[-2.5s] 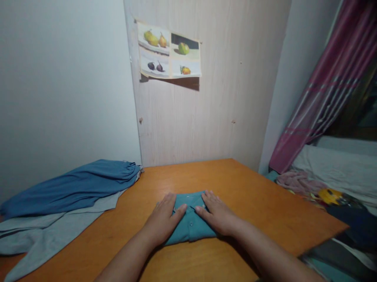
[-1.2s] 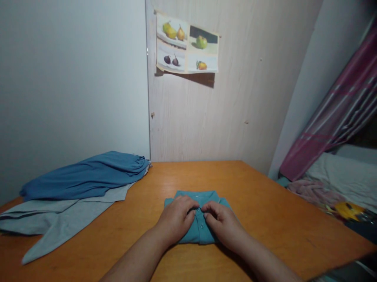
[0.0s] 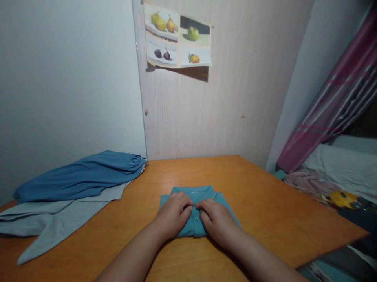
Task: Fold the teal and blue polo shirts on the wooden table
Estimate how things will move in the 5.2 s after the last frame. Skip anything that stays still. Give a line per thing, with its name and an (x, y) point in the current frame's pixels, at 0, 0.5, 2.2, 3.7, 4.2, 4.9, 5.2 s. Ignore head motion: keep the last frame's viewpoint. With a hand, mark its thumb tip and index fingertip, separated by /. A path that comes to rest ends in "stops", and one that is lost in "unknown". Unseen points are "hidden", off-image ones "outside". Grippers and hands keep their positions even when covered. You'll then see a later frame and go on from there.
left hand: (191, 208)/(195, 210) (180, 187)/(182, 191) (183, 198)/(179, 183) (185, 210)/(183, 193) unknown
right hand: (204, 212)/(196, 211) (197, 214)/(195, 203) (249, 197)/(239, 194) (229, 216)/(240, 223) (228, 215)/(235, 214) (234, 213)/(238, 218) (240, 216)/(244, 219)

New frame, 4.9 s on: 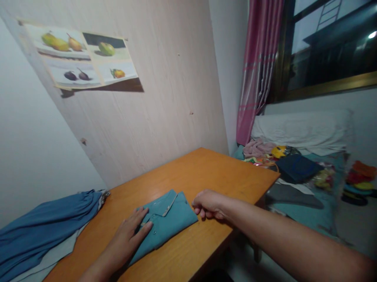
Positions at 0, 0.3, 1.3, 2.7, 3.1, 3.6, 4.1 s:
teal polo shirt: (161, 223) (161, 223) (156, 222) (154, 227) stops
left hand: (149, 224)/(147, 210) (163, 203)/(163, 195) (181, 202)/(187, 195) (181, 200)/(185, 203) (182, 200)/(186, 202) (184, 203)/(188, 198) (190, 208)/(185, 189)
right hand: (194, 207)/(196, 211) (198, 208)/(200, 210) (192, 209)/(189, 207) (192, 217)/(192, 214) (193, 220)/(196, 219) (196, 222)/(198, 222) (197, 224)/(201, 226)

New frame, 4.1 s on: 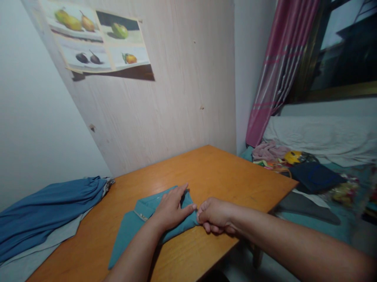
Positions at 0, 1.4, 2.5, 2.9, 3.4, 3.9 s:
left hand: (194, 207)/(189, 186) (198, 216)/(184, 180) (200, 218)/(186, 186) (201, 220)/(186, 183) unknown
right hand: (200, 225)/(205, 227) (186, 193)/(189, 195) (187, 190)/(187, 193) (188, 191)/(189, 194) (176, 190)/(178, 187) unknown

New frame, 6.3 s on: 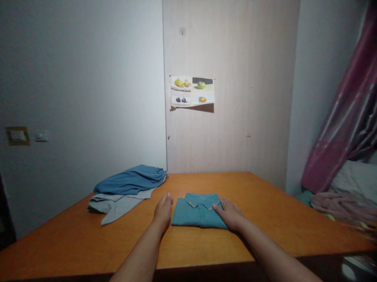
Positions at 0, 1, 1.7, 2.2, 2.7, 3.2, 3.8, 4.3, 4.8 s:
left hand: (170, 194)/(173, 198) (183, 207)/(184, 201) (181, 208)/(184, 202) (179, 207)/(181, 202) (179, 207)/(180, 201) (172, 200)/(172, 198) (197, 200)/(191, 193) (199, 206)/(190, 198) (200, 202)/(200, 194)

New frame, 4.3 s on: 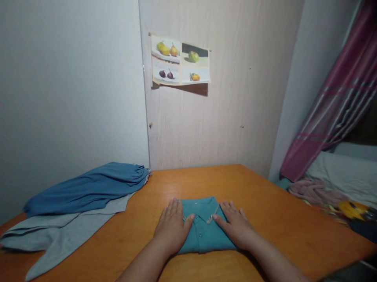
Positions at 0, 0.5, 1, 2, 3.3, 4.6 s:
left hand: (193, 217)/(180, 203) (195, 214)/(194, 200) (198, 223)/(199, 208) (199, 223)/(197, 208) (164, 195)/(166, 203) (171, 203)/(172, 206)
right hand: (214, 216)/(220, 204) (212, 209)/(213, 198) unknown

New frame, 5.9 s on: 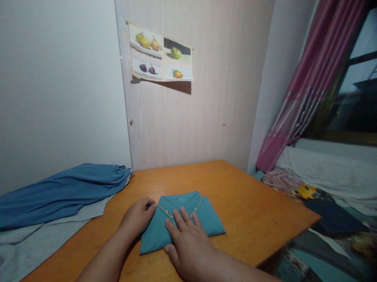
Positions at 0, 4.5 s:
right hand: (165, 249)/(166, 222) (198, 186)/(199, 190)

